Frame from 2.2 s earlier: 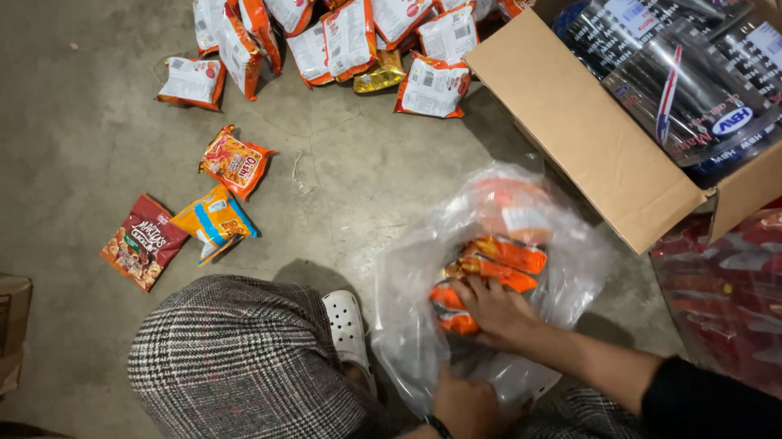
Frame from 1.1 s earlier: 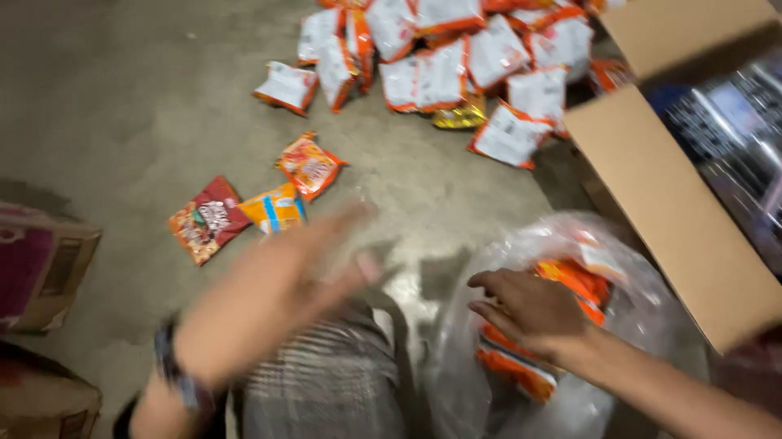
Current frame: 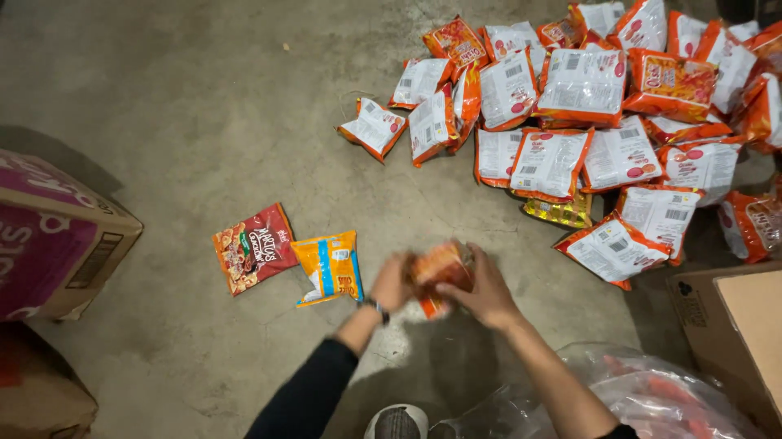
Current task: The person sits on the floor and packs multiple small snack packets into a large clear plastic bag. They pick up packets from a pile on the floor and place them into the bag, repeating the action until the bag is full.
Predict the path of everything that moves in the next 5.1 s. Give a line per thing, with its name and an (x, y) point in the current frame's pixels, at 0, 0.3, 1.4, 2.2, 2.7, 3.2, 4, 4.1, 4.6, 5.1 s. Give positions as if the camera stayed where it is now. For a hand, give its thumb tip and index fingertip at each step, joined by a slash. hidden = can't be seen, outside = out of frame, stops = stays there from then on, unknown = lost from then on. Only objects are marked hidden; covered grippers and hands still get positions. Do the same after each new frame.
large clear plastic bag: (611, 396) (611, 396) (611, 396) (611, 396) outside outside outside outside outside outside
orange Oishi snack packets: (440, 276) (441, 316) (534, 387) outside outside outside outside outside outside outside
yellow and blue snack packet: (329, 267) (329, 267) (405, 262) outside outside outside outside outside outside outside
left hand: (424, 283)/(416, 260) (431, 293)/(432, 286) (436, 275)/(423, 233) outside outside outside outside outside outside outside
right hand: (442, 281)/(473, 239) (437, 301)/(450, 275) (526, 340)/(502, 288) outside outside outside outside outside outside outside

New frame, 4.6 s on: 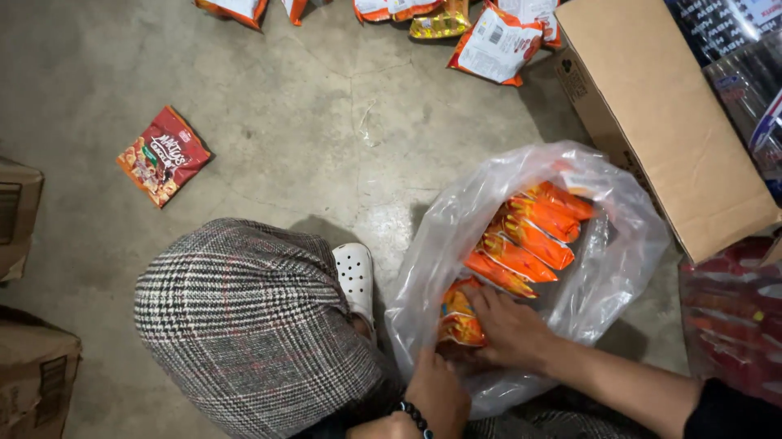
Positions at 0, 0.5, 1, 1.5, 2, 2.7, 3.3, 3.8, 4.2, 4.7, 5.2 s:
large clear plastic bag: (523, 274) (519, 276) (515, 277) (515, 275) (513, 279) (500, 247) stops
orange Oishi snack packets: (462, 323) (448, 350) (460, 340) stops
yellow and blue snack packet: (457, 299) (463, 305) (470, 312) stops
orange and white snack packet: (496, 45) (496, 45) (496, 45) (496, 45) (496, 45) (496, 45) (486, 37) (477, 57) (460, 88) outside (674, 159)
orange and white snack packet: (415, 6) (415, 6) (415, 6) (415, 6) (415, 6) (415, 6) (415, 6) outside outside outside (650, 199)
left hand: (458, 403)/(448, 402) (459, 402)/(449, 396) (458, 388)/(457, 376) (457, 398)/(452, 388) (447, 410)/(440, 408) (456, 379)/(467, 339) (409, 28)/(399, 21) (435, 51)/(435, 39) (427, 35)/outside outside (625, 112)/(705, 63)
right hand: (472, 358)/(462, 290) (453, 370)/(436, 310) (489, 319)/(498, 309) (472, 318)/(471, 313) (456, 350)/(434, 332) (504, 258)/(491, 239) (497, 60)/(490, 27) (480, 80)/(500, 19) (466, 101)/(485, 65) outside (634, 188)/(591, 139)

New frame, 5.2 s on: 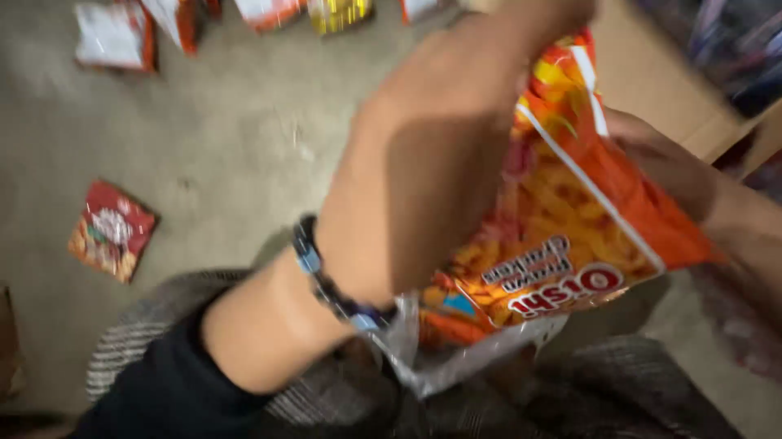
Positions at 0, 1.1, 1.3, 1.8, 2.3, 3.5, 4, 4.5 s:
large clear plastic bag: (458, 341) (511, 238) (488, 205) (484, 197) (493, 218) (506, 229) (501, 235) (487, 235)
orange and white snack packet: (599, 134) (461, 303) (447, 254) (473, 228) (471, 234) (462, 234) stops
orange and white snack packet: (568, 207) (484, 314) (463, 262) (485, 239) (481, 245) (443, 311) (409, 313) (414, 330)
left hand: (508, 125)/(567, 59) (396, 194)/(399, 183) (361, 140)/(364, 117) (418, 350)/(408, 343) (427, 410)/(411, 384) (445, 420)/(426, 402) outside outside/(440, 438)
right hand: (566, 176)/(512, 130) (497, 321)/(484, 259) (477, 267)/(471, 227) (500, 239)/(490, 209) (496, 257)/(515, 176) (457, 320)/(455, 286) (415, 333)/(409, 319) (407, 328)/(405, 327)

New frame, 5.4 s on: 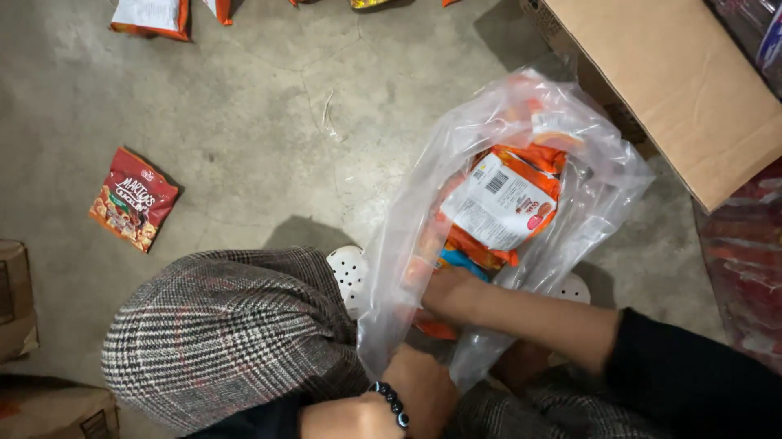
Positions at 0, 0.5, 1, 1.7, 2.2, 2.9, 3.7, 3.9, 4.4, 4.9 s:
large clear plastic bag: (495, 226) (485, 238) (480, 224) (483, 219) (484, 223) (468, 226) (415, 224) stops
orange and white snack packet: (499, 204) (489, 204) (478, 224) (508, 105) (482, 138) (479, 68) (487, 36) (508, 33) (460, 14) hidden
left hand: (440, 396)/(425, 400) (456, 172)/(441, 65) (428, 94)/(428, 80) (401, 107)/(402, 109) (412, 107)/(423, 26) (411, 40)/(410, 38) (488, 77)/(501, 42) (490, 72)/(496, 47) (375, 8)/outside outside
right hand: (421, 317)/(429, 294) (490, 220)/(504, 154) (501, 239)/(504, 182) (559, 123)/(553, 85) (499, 154)/(517, 103) (507, 76)/(509, 49) (534, 54)/(537, 28) (536, 100)/(523, 44) (462, 203)/(419, 176) (80, 101)/outside

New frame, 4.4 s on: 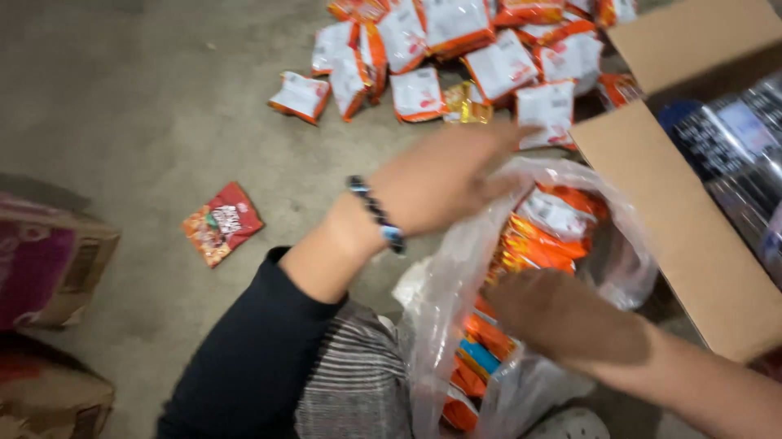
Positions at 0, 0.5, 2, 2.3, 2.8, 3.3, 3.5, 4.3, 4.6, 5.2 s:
dark red Marty's snack packet: (222, 224) (222, 224) (284, 231) (339, 189) (353, 190) (422, 126) (571, 180) (547, 262) (547, 251) (544, 245)
orange and white snack packet: (301, 96) (301, 96) (301, 96) (301, 96) (305, 144) (416, 35) (541, 92) (568, 253) (574, 228) (585, 215)
left hand: (511, 193)/(533, 148) (414, 143)/(401, 106) (255, 228)/(250, 230) (308, 174)/(303, 165) (315, 153)/(299, 149) (368, 75)/(409, 75) (511, 83)/(542, 63) (506, 239)/(546, 221) (513, 228)/(546, 204) (540, 229)/(568, 195)
right hand: (513, 321)/(485, 290) (436, 223)/(401, 152) (325, 218)/(328, 197) (342, 185)/(351, 179) (365, 177)/(372, 169) (485, 112)/(501, 86) (618, 172)/(643, 128) (579, 292)/(597, 248) (582, 258)/(599, 241) (575, 249)/(579, 213)

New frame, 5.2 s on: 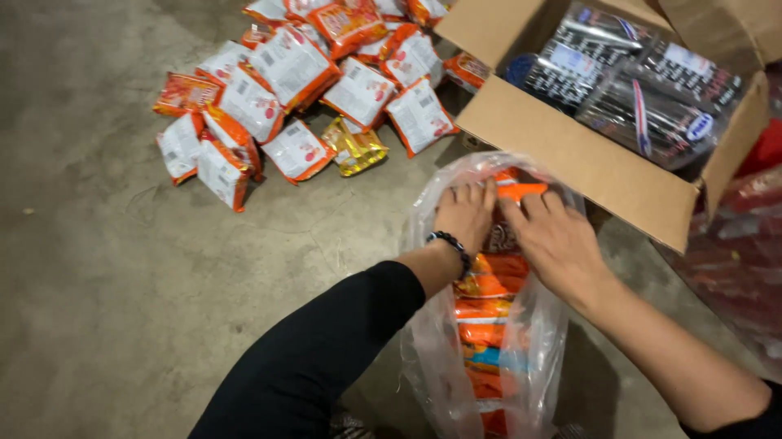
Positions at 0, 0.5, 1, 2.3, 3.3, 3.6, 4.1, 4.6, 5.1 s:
dark red Marty's snack packet: (499, 237) (451, 226) stops
orange and white snack packet: (516, 193) (494, 196) stops
orange and white snack packet: (222, 173) (222, 173) (222, 170) (231, 106) (446, 187) (472, 183) (481, 243) (507, 256) (494, 256)
orange and white snack packet: (232, 137) (232, 137) (232, 137) (252, 43) (507, 206) (528, 223) (498, 271) (512, 279) (499, 284)
left hand: (483, 218)/(488, 177) (405, 130)/(407, 114) (198, 173)/(199, 173) (212, 110)/(236, 92) (485, 214)/(449, 171) (484, 244)/(465, 170) (466, 313)/(482, 212) (486, 308)/(492, 232) (490, 320)/(484, 229)
right hand: (528, 229)/(513, 197) (462, 226)/(464, 202) (277, 218)/(267, 190) (282, 99)/(289, 91) (507, 269)/(521, 177) (559, 264)/(601, 119) (505, 301)/(508, 218) (529, 309)/(526, 233) (522, 295)/(514, 242)

